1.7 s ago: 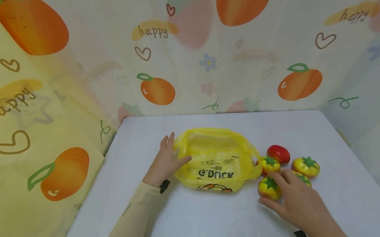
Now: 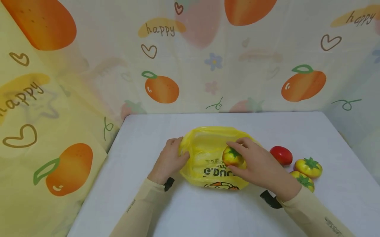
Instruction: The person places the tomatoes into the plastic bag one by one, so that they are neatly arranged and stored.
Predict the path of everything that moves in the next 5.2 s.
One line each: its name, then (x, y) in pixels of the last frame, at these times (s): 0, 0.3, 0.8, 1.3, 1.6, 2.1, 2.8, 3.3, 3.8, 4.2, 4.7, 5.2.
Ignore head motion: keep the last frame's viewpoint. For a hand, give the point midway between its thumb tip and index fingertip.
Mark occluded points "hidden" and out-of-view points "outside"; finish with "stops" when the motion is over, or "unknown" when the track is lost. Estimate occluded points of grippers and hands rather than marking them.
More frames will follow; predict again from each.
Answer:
yellow tomato with green top: (233, 156) (217, 151) (207, 151) (204, 150) (205, 151) stops
right hand: (223, 155) (209, 151) (198, 149) (196, 148) (196, 150) (196, 149) (224, 148) (260, 151) (283, 153) (295, 159) (295, 161) (294, 162)

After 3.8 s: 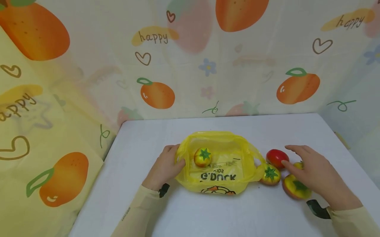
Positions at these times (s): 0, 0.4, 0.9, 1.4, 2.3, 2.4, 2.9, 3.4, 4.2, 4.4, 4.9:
yellow tomato with green top: (303, 170) (304, 170) (303, 169) (302, 170) (290, 154) (281, 152) (243, 151) (225, 154) (221, 154) stops
right hand: (279, 156) (292, 162) (291, 164) (291, 166) (277, 150) (269, 148) (232, 149) (216, 152) (213, 152) stops

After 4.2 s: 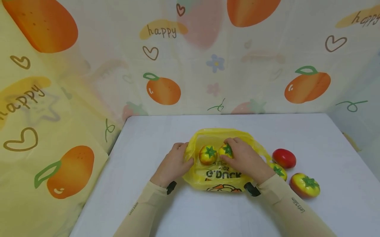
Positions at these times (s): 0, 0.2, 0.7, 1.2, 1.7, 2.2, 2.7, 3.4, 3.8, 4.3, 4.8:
right hand: (219, 149) (219, 149) (219, 147) (219, 148) (220, 148) (231, 154) (265, 162) (291, 173) (290, 176) stops

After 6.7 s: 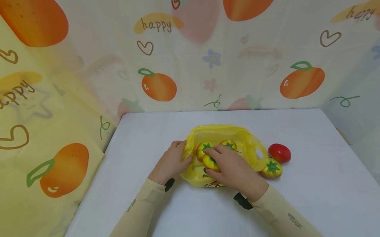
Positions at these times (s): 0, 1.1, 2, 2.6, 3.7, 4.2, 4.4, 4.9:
yellow tomato with green top: (213, 162) (204, 165) stops
right hand: (202, 161) (194, 165) (191, 165) (194, 164) (250, 161) (259, 165) stops

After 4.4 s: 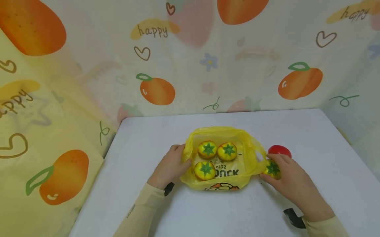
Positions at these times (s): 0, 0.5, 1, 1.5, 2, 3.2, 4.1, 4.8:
yellow tomato with green top: (271, 169) (270, 169) (273, 170) (286, 163) (280, 153) (228, 155) (223, 166) (220, 171)
right hand: (259, 167) (259, 168) (261, 169) (277, 163) (269, 152) (220, 156) (215, 166) (212, 170)

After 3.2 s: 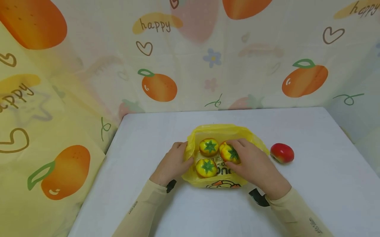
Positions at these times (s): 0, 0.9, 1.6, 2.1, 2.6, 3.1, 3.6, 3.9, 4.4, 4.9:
yellow tomato with green top: (230, 153) (225, 163) (222, 168) (223, 169) stops
right hand: (222, 154) (216, 163) (214, 168) (214, 169) (219, 166) (240, 159) (261, 151) (271, 150) stops

